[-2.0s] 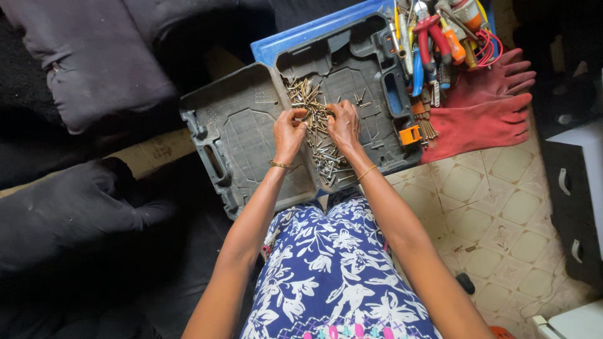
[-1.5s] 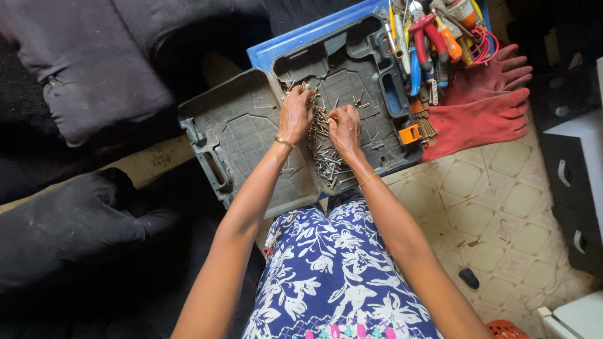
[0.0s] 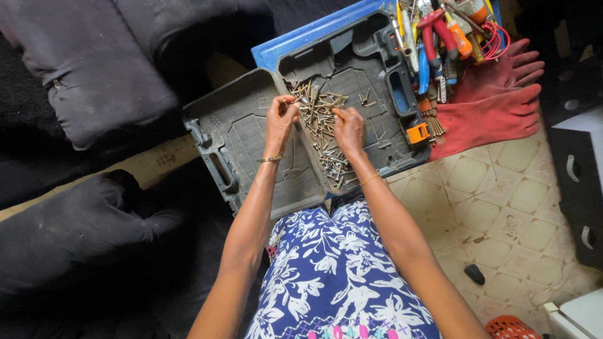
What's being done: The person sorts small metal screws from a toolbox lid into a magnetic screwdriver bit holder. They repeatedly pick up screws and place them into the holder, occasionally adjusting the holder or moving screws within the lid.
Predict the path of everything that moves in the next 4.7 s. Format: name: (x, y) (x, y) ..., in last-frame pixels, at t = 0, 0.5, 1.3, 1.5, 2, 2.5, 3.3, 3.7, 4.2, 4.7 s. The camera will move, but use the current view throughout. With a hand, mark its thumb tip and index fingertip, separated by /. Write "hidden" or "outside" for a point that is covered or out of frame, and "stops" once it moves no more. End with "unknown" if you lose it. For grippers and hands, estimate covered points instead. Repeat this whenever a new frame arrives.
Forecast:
left hand: (296, 104)/(294, 99) (299, 109)/(295, 90) (310, 93)/(307, 88) (304, 91)/(301, 80) (342, 135)/(345, 124) (301, 105)/(300, 99) (302, 121)/(312, 111) (335, 173)/(343, 161) (327, 149)/(329, 137) (329, 144)/(331, 140)
right hand: (338, 116)/(334, 110) (318, 109)/(318, 98) (353, 120)/(354, 101) (356, 122)/(354, 108) (355, 119)/(349, 112) (340, 120)/(338, 115) (335, 121)/(337, 115) (343, 115)/(346, 114) (378, 129)/(374, 119) (359, 111)/(369, 103)

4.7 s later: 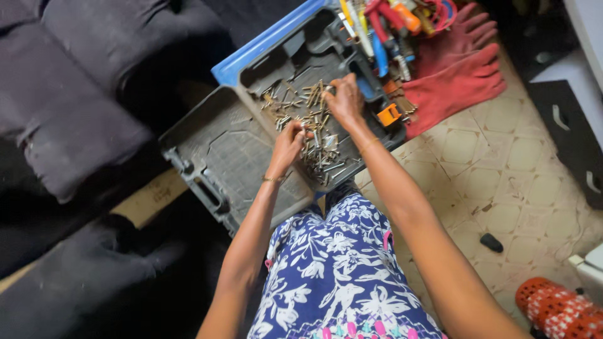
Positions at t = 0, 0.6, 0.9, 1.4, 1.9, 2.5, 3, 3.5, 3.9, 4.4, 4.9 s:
small metal bit with pale tip: (327, 89) (340, 115) (363, 116) (449, 49) (437, 29) (447, 28) (435, 74) (437, 63) (442, 62) (430, 14) (442, 33)
left hand: (303, 133)/(305, 129) (318, 124)/(322, 130) (354, 111)/(357, 117) (379, 99)/(383, 102) (395, 81)/(401, 84) (408, 59)/(418, 66) (448, 62)/(432, 87) (452, 54)/(434, 74) (461, 44)/(452, 63) (401, 69)/(407, 53) (395, 85)/(394, 68)
right hand: (325, 96)/(333, 85) (348, 112)/(350, 111) (385, 116)/(384, 113) (475, 54)/(476, 53) (453, 29)/(456, 26) (461, 35)/(467, 25) (446, 72)/(447, 65) (455, 60)/(454, 47) (460, 60)/(463, 50) (458, 8)/(473, 5) (455, 62)/(456, 58)

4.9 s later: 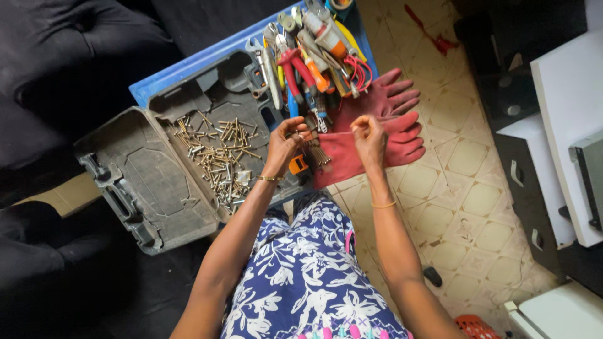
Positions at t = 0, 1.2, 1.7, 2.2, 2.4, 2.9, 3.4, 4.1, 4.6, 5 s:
long brass screw: (303, 134) (298, 153) (297, 150) (306, 149) (308, 151) (323, 160) (327, 165) (331, 160) hidden hidden
left hand: (300, 138)/(301, 121) (294, 154)/(297, 139) (295, 154)/(298, 140) (300, 155)/(297, 142) (302, 156)/(300, 144) (325, 156)/(323, 151) (316, 162)/(314, 146) (254, 184)/(251, 171) (230, 178)/(227, 168) (240, 167)/(239, 156)
right hand: (356, 125)/(356, 122) (338, 128)/(340, 126) (345, 134)/(345, 119) (326, 156)/(327, 147) (327, 159)/(327, 148) (326, 167)/(328, 160) (333, 159)/(335, 155) (341, 156)/(337, 148) (297, 162)/(294, 157) (258, 157)/(258, 149)

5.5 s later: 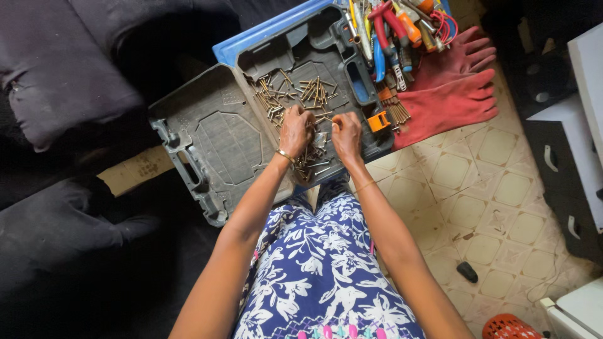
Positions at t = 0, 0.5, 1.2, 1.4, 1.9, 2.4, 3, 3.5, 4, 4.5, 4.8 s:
long brass screw: (326, 118) (332, 138) (406, 109) (405, 104) (409, 107) (409, 107) hidden hidden hidden hidden hidden
long brass screw: hidden hidden hidden hidden hidden (314, 133) (336, 141) (415, 116) (411, 112) (416, 111) (416, 111)
long brass screw: hidden (306, 115) (308, 127) (308, 124) (295, 121) (287, 123) (301, 121) (332, 129) (336, 127) (336, 132) (365, 132)
left hand: (309, 127)/(311, 121) (305, 119)/(305, 113) (308, 127)/(306, 124) (307, 125)/(306, 122) (293, 123)/(291, 114) (287, 124)/(287, 117) (297, 120)/(299, 115) (332, 127)/(333, 123) (337, 131)/(341, 122) (336, 136)/(340, 123) (360, 140)/(362, 123)
right hand: (334, 125)/(335, 122) (336, 138)/(338, 133) (412, 110)/(414, 106) (411, 110)/(411, 106) (353, 124)/(353, 120) (314, 134)/(318, 135) (339, 141)/(339, 138) (415, 123)/(417, 118) (413, 118)/(413, 113) (418, 112)/(422, 106) (373, 142)/(371, 131)

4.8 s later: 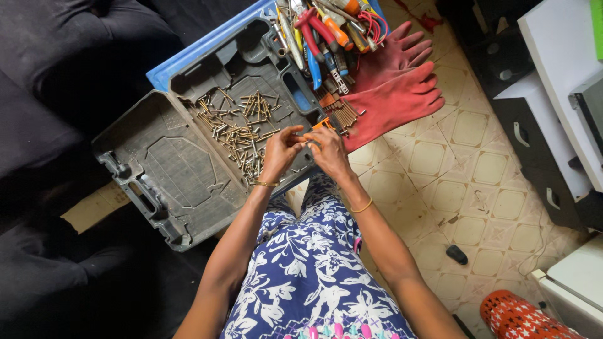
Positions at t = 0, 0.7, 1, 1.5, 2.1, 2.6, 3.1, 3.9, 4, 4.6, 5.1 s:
long brass screw: (303, 137) (352, 107) (349, 104) hidden hidden hidden hidden hidden hidden hidden hidden
long brass screw: hidden hidden hidden hidden hidden hidden (275, 138) (348, 107) (347, 104) (351, 107) (355, 104)
long brass screw: hidden hidden hidden hidden hidden hidden hidden (296, 134) (298, 134) (309, 122) (327, 123)
left hand: (302, 146)/(301, 128) (280, 142)/(274, 128) (263, 145)/(257, 132) (251, 147)/(250, 134) (248, 150)/(242, 130) (253, 145)/(246, 143) (269, 135)/(267, 132) (298, 134)/(298, 131) (300, 135)/(300, 131) (312, 123)/(312, 118) (325, 125)/(325, 121)
right hand: (312, 145)/(307, 136) (357, 107)/(358, 102) (357, 108)/(355, 100) (291, 135)/(289, 128) (269, 137)/(266, 131) (269, 135)/(270, 129) (279, 140)/(281, 137) (354, 108)/(355, 105) (353, 104)/(355, 100) (351, 111)/(352, 104) (330, 133)/(331, 123)

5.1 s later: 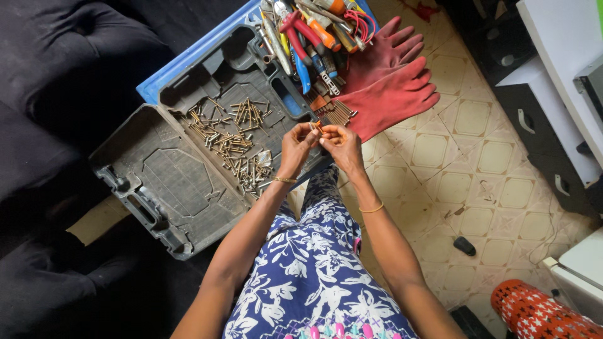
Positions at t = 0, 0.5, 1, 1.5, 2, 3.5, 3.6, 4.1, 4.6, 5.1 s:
long brass screw: (318, 130) (345, 111) (344, 103) (349, 104) hidden hidden hidden hidden hidden hidden
long brass screw: hidden (320, 124) (320, 130) (325, 131) (350, 95) (337, 95) stops
long brass screw: hidden hidden hidden hidden hidden hidden hidden (246, 112) (296, 124) (352, 105)
left hand: (316, 131)/(316, 128) (324, 126)/(324, 122) (321, 129)/(320, 123) (325, 132)/(323, 124) (310, 129)/(310, 123) (220, 147)/(227, 134) (220, 144)/(225, 134) (223, 144)/(225, 140) (231, 151)/(233, 141) (245, 135)/(244, 130)
right hand: (322, 140)/(322, 129) (350, 113)/(350, 108) (351, 105)/(349, 102) (329, 140)/(330, 132) (359, 101)/(360, 97) (244, 131)/(246, 124) (241, 125)/(244, 116) (245, 113)/(249, 114) (301, 120)/(301, 116) (353, 102)/(359, 91)

